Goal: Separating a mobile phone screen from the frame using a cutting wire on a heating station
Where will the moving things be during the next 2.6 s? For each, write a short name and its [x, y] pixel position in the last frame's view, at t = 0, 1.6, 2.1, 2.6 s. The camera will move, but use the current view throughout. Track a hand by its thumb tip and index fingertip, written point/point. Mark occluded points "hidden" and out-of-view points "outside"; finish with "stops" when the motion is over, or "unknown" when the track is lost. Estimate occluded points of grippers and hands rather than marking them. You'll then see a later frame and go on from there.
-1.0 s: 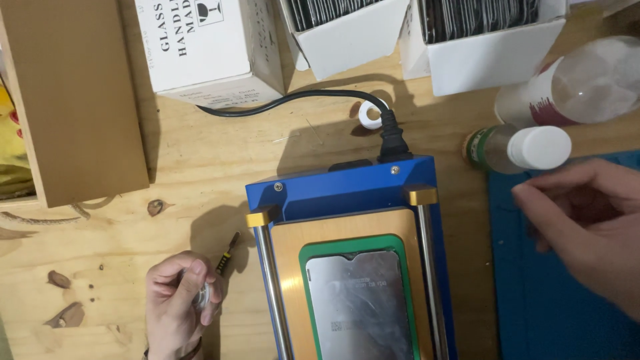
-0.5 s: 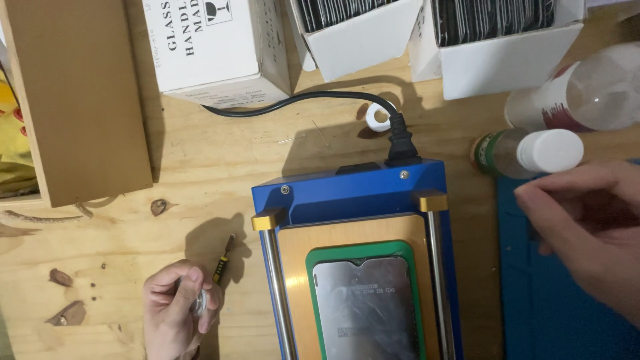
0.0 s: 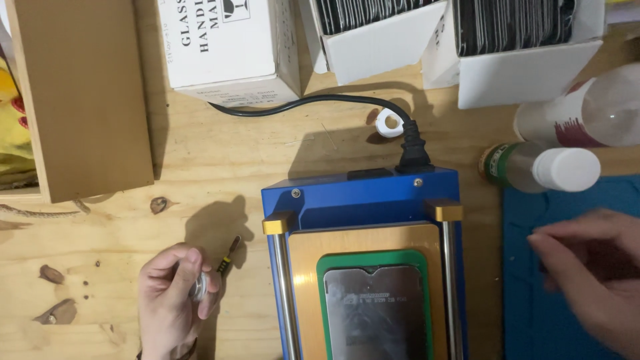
small spool of cutting wire: [199, 287] [191, 266] [182, 265] [186, 276]
left hand: [193, 254]/[205, 270] [232, 251]/[215, 267] [218, 237]/[205, 258] [222, 243]/[210, 262]
right hand: [535, 238]/[541, 231] [571, 230]/[569, 236] [572, 249]/[571, 250] [570, 228]/[571, 232]

